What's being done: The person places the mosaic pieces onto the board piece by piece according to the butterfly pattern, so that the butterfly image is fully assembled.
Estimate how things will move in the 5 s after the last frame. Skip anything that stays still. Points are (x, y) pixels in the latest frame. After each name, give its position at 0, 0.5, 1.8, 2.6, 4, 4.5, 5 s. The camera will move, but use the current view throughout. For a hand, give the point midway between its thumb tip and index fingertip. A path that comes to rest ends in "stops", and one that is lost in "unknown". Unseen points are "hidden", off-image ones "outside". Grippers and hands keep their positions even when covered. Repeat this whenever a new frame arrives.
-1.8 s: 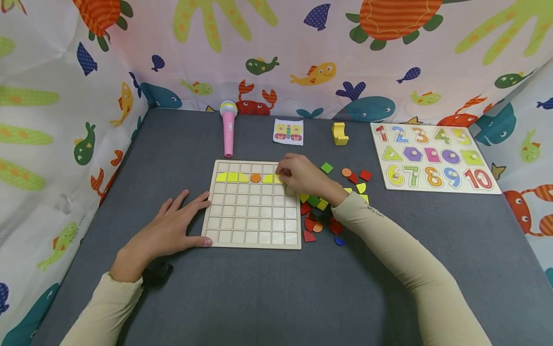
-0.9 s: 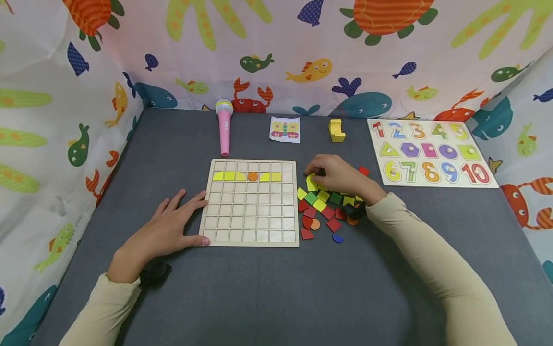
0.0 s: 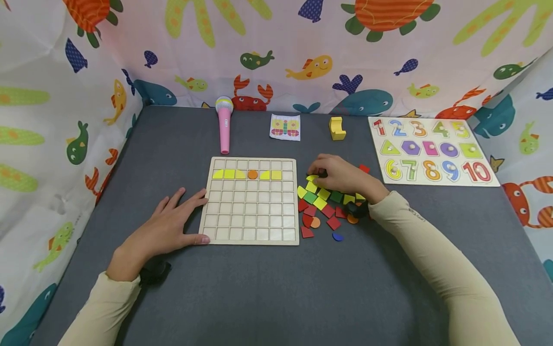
yellow quarter-circle tile: (312, 178) (315, 179) (292, 169) (286, 175) stops
right hand: (313, 180) (316, 181) (293, 167) (287, 176) (333, 170) (325, 179) (323, 180)

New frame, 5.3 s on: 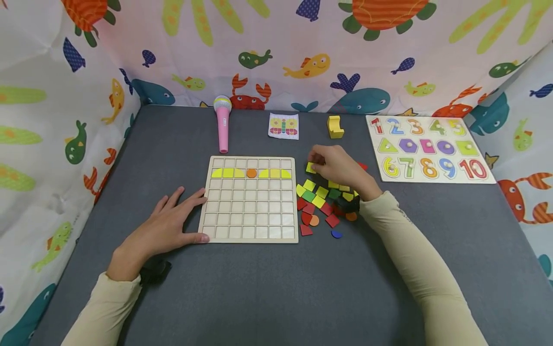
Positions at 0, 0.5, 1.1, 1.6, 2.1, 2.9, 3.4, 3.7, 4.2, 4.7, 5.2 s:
yellow square tile: (311, 168) (252, 168) (215, 178) (213, 183) stops
orange round tile: (342, 165) (342, 165) (342, 165) (342, 165) (342, 165) (342, 165) (342, 164) (342, 164) (342, 164) (341, 163) (316, 165)
right hand: (311, 166) (255, 166) (219, 174) (217, 179) (219, 181) (293, 177) (325, 176) (338, 170) (340, 165) (340, 164) (318, 163)

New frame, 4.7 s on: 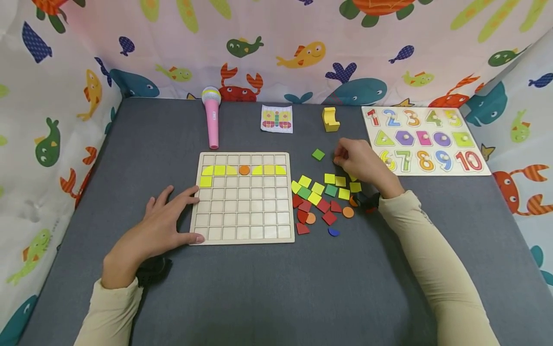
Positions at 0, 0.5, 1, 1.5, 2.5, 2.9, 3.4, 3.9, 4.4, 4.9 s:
orange round tile: (337, 159) (311, 161) (269, 169) (233, 176) (218, 181) stops
right hand: (336, 160) (313, 159) (270, 168) (233, 176) (218, 181) (220, 182) (249, 181) (288, 177) (304, 182) (306, 180)

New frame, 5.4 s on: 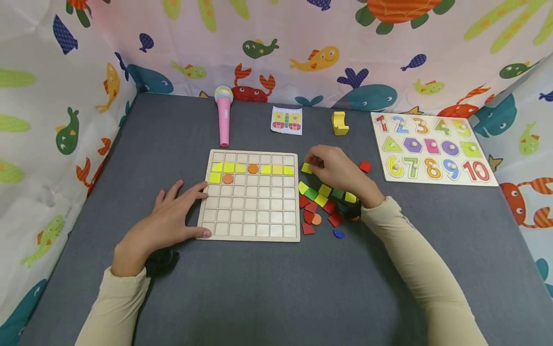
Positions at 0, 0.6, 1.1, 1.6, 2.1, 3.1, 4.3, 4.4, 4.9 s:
yellow square tile: (307, 168) (261, 166) (238, 179) stops
green square tile: (326, 156) (326, 156) (326, 156) (326, 156) (326, 156) hidden (319, 155) (315, 155) (281, 164)
right hand: (308, 167) (264, 163) (241, 176) (241, 176) (244, 184) (313, 162) (323, 153) (318, 153) (284, 160)

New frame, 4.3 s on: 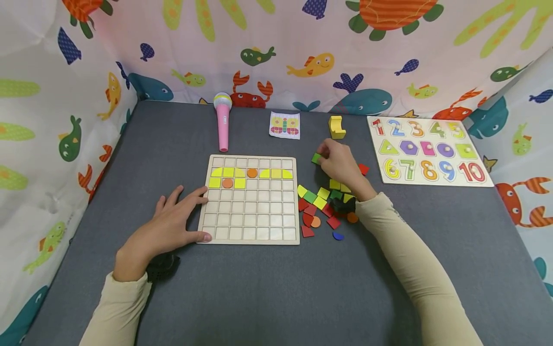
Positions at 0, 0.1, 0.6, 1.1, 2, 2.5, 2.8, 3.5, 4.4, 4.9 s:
green square tile: (317, 159) (313, 159) (279, 168) (255, 181) stops
yellow square tile: (334, 185) (334, 185) (334, 185) (334, 185) (334, 185) (334, 185) (334, 184) (334, 183) (327, 172) (287, 175)
right hand: (321, 156) (316, 156) (282, 164) (257, 178) (253, 182) (266, 186) (293, 181) (333, 183) (330, 171) (291, 174)

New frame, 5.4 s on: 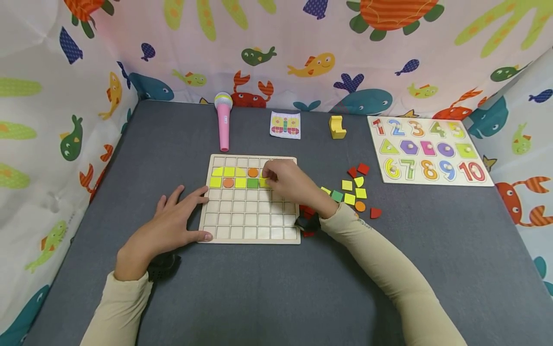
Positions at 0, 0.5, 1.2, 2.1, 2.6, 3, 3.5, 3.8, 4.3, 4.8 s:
orange round tile: (360, 207) (360, 207) (360, 207) (360, 207) (360, 205) (364, 204) (345, 179) (315, 178) (282, 185) (277, 185)
right hand: (268, 179) (267, 181) (284, 184) (347, 189) (359, 205) (364, 203) (348, 179) (319, 178) (286, 183) (279, 182)

